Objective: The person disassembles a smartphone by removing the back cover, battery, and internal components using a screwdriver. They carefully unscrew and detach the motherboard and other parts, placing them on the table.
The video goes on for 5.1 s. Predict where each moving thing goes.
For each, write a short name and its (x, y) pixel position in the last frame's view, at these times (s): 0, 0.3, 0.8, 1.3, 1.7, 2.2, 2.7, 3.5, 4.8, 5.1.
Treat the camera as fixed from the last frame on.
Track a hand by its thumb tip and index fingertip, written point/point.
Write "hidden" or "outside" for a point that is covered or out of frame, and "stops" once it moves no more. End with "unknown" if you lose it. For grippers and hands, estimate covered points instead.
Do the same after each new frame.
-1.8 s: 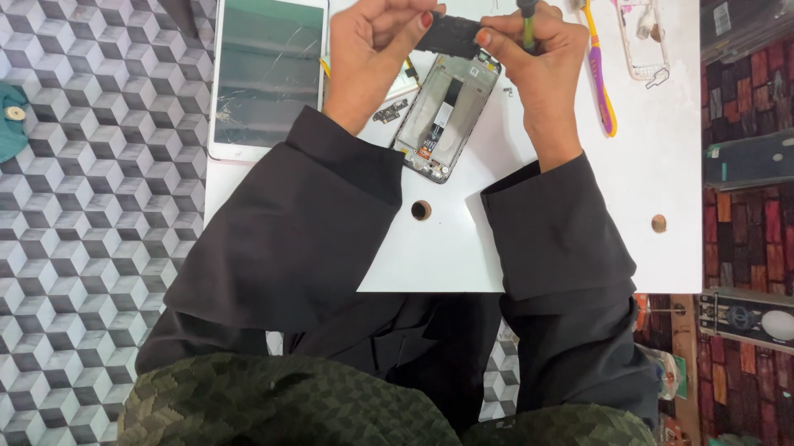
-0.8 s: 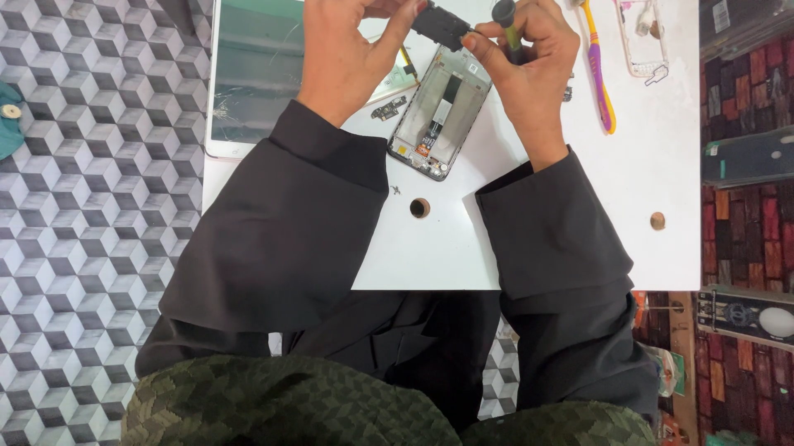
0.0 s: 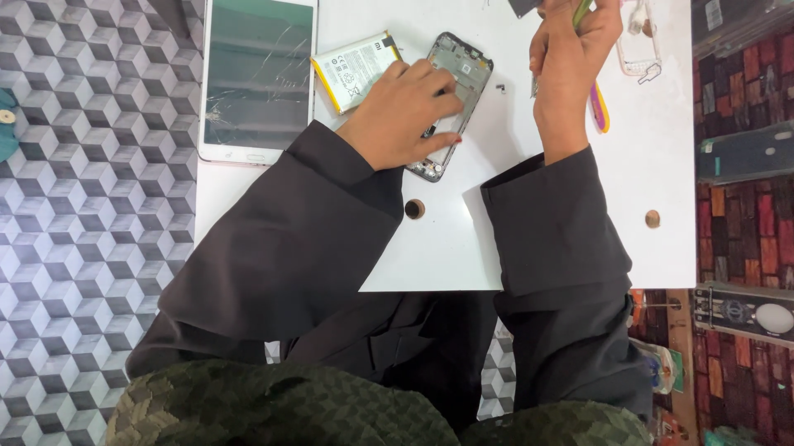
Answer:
black plastic motherboard cover: (525, 5) (491, 23) (449, 65) (450, 50) (436, 29) (437, 26) (445, 20) (445, 21) (451, 19) (457, 23)
green and black screwdriver: (581, 14) (558, 18) (502, 27) (510, 36) (488, 62) (505, 55) (517, 50) (515, 49) (517, 45) (520, 44)
left hand: (458, 141)/(455, 112) (434, 50)/(436, 21) (441, 52)/(444, 38) (429, 53)/(438, 36) (408, 27)/(406, 1) (403, 17)/(408, 2) (409, 44)/outside (407, 46)/outside (411, 42)/(407, 2) (415, 51)/(410, 18)
right hand: outside outside/(525, 3) (475, 30)/(471, 24) (479, 27)/(477, 33) (457, 46)/(459, 9) (475, 49)/outside (487, 53)/outside (484, 48)/outside (488, 47)/outside (490, 45)/(482, 2)

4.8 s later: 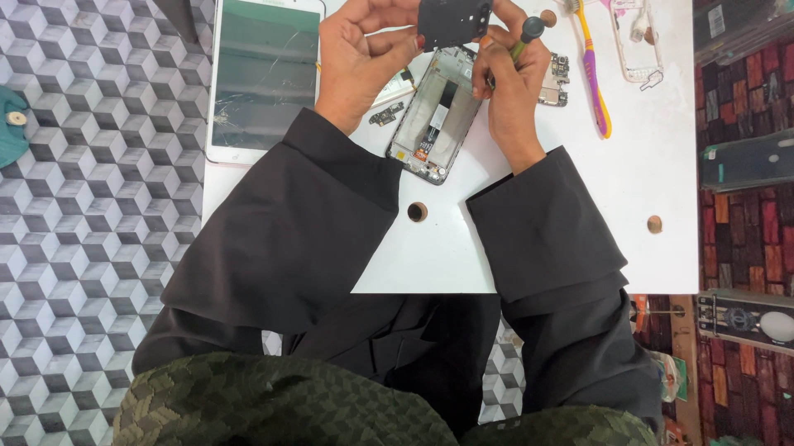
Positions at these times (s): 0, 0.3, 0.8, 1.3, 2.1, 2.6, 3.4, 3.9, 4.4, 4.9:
black plastic motherboard cover: (454, 20) (459, 24) (473, 39) (519, 36) (474, 58) (461, 59) (461, 62) (457, 60) (455, 57) (445, 73)
green and black screwdriver: (520, 46) (523, 45) (525, 44) (575, 26) (508, 43) (489, 55) (474, 55) (496, 65) (491, 60) (485, 75)
open smartphone chassis: (440, 114) (440, 114) (440, 114) (440, 114) (441, 112) (439, 111) (442, 110) (441, 108) (440, 105) (430, 126)
left hand: (414, 43)/(410, 2) (418, 51)/(413, 18) (437, 73)/(434, 61) (436, 65)/(436, 58) (443, 110)/(445, 31) (443, 107)/(442, 42) (441, 103)/(435, 51) (439, 100)/(440, 62) (442, 99)/(448, 67) (444, 97)/(446, 72)
right hand: (491, 48)/outside (492, 46)/(485, 3) (493, 45)/(475, 14) (544, 3)/(549, 30) (492, 32)/(475, 15) (483, 56)/(462, 22) (468, 59)/(462, 36) (469, 77)/(478, 54) (470, 73)/(477, 51) (467, 105)/(467, 75)

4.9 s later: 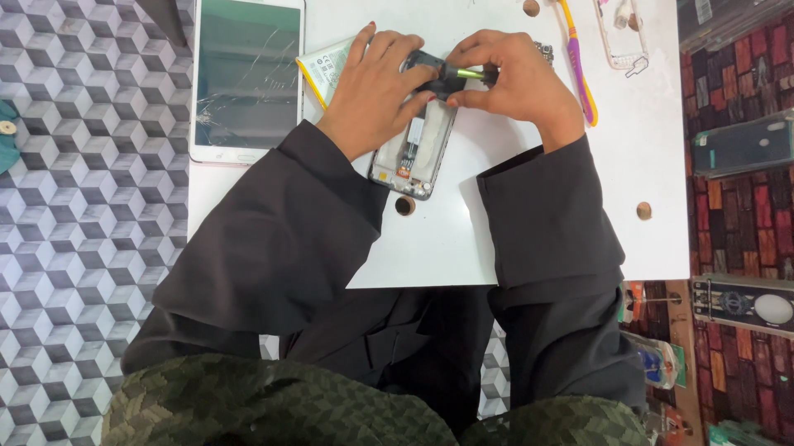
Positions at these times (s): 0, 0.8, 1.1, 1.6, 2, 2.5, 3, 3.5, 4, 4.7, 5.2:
black plastic motherboard cover: (431, 73) (435, 80) (436, 80) (434, 77) (433, 79) (437, 80) (438, 79) (437, 73) (402, 20) (370, 15) (370, 15)
green and black screwdriver: (470, 74) (458, 79) (465, 75) (464, 69) (464, 69) (522, 28) (513, 64) (489, 72) (481, 65) (481, 56) (476, 49)
left hand: (430, 98)/(431, 72) (420, 93)/(433, 54) (421, 93)/(435, 48) (420, 92)/(434, 46) (394, 83)/(432, 28) (406, 77)/(423, 45) (420, 89)/(425, 75) (397, 78)/(427, 59) (365, 34)/outside (413, 58)/(412, 50) (489, 426)/(505, 407)
right hand: (454, 104)/(452, 74) (450, 103)/(435, 42) (456, 109)/(450, 63) (454, 95)/(449, 57) (454, 96)/(451, 64) (508, 32)/(509, 26) (499, 84)/(501, 73) (482, 87)/(487, 74) (479, 72)/(482, 59) (478, 60)/(482, 45) (476, 55)/(477, 37)

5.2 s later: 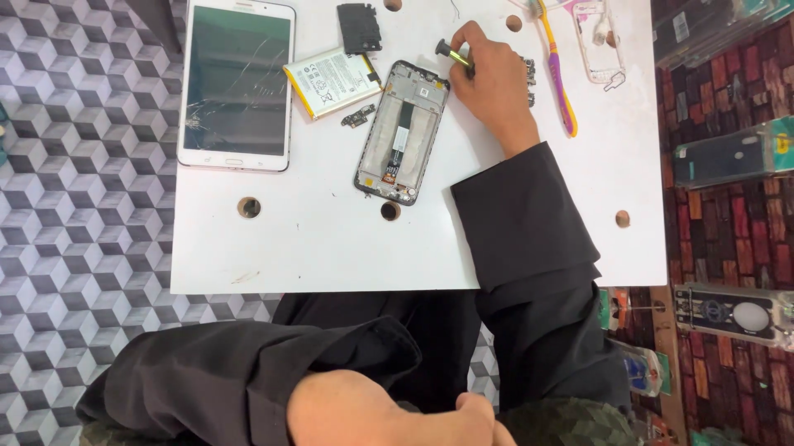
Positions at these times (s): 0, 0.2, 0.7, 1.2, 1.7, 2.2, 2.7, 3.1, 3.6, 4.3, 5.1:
green and black screwdriver: (458, 57) (465, 56) (531, 60) (522, 47) (468, 44) (458, 50) (450, 46) (441, 56) (431, 74) (470, 43) (432, 66)
phone motherboard with metal shields: (528, 82) (522, 80) (513, 77) (500, 62) (425, 64) (422, 78) (422, 75) (420, 81) (422, 84) stops
left hand: (469, 422)/(483, 402) (488, 430)/(501, 404) (399, 100)/(390, 88) (409, 104)/(401, 90) (406, 109)/(399, 94) (405, 113)/(400, 101) (374, 78)/(386, 72) (380, 85)/(387, 72) (391, 98)/(396, 82) (409, 109)/(406, 97) (420, 121)/(414, 93)
right hand: (458, 63)/(459, 45) (465, 62)/(470, 46) (499, 95)/(545, 81) (502, 83)/(520, 66) (445, 64)/(446, 57) (436, 75)/(437, 64) (436, 69)/(437, 61) (433, 79)/(432, 65) (427, 115)/(425, 73) (451, 40)/(458, 44) (426, 65)/(431, 59)

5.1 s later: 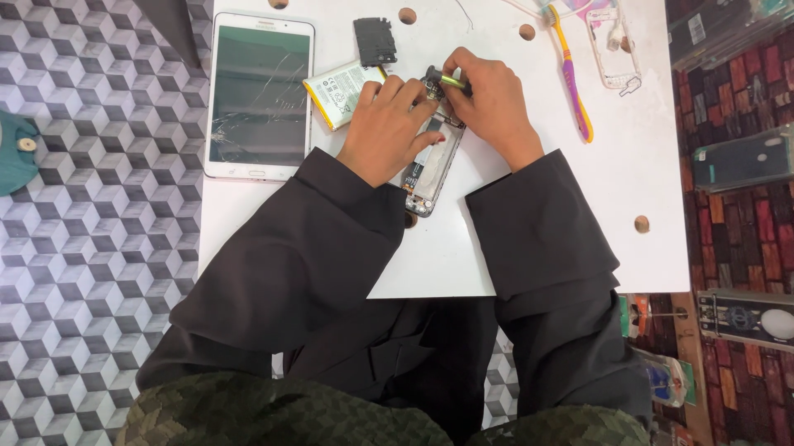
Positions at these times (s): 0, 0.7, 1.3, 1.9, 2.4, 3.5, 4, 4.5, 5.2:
green and black screwdriver: (452, 82) (445, 121) (442, 138) (475, 152) (479, 130) (494, 78) (484, 81) (486, 75) (466, 83)
white battery with yellow edges: (341, 93) (371, 88) (365, 100) (430, 119) (424, 150) (427, 157) stops
left hand: (440, 136)/(434, 109) (378, 89)/(359, 37) (376, 80)/(376, 63) (426, 105)/(428, 71) (421, 126)/(416, 102) (397, 100)/(399, 81) (436, 136)/(439, 116) (432, 134)/(439, 122) (441, 137)/(436, 129)
right hand: (445, 81)/(450, 75) (461, 101)/(445, 95) (455, 137)/(437, 130) (435, 177)/(434, 161) (441, 142)/(444, 131) (496, 78)/(481, 64) (481, 76)/(482, 69) (471, 80)/(483, 69) (460, 118)/(453, 106)

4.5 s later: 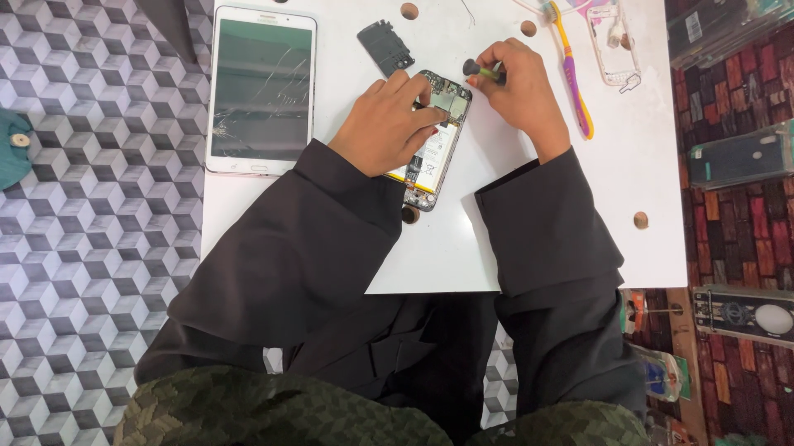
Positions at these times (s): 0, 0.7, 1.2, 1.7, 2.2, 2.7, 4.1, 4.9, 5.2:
green and black screwdriver: (486, 73) (467, 81) (466, 80) (462, 88) (455, 92) (451, 94) (470, 62) stops
left hand: (433, 132)/(440, 120) (442, 135)/(437, 127) (443, 124)/(439, 110) (441, 120)/(436, 115) (430, 124)/(430, 118) (431, 124)/(431, 119) (416, 127)/(445, 119) (445, 145)/(445, 120) (448, 153)/(442, 119)
right hand: (471, 78)/(484, 67) (461, 115)/(454, 104) (457, 123)/(457, 104) (456, 116)/(451, 103) (455, 113)/(455, 107) (454, 116)/(454, 105) (463, 85)/(465, 80) stops

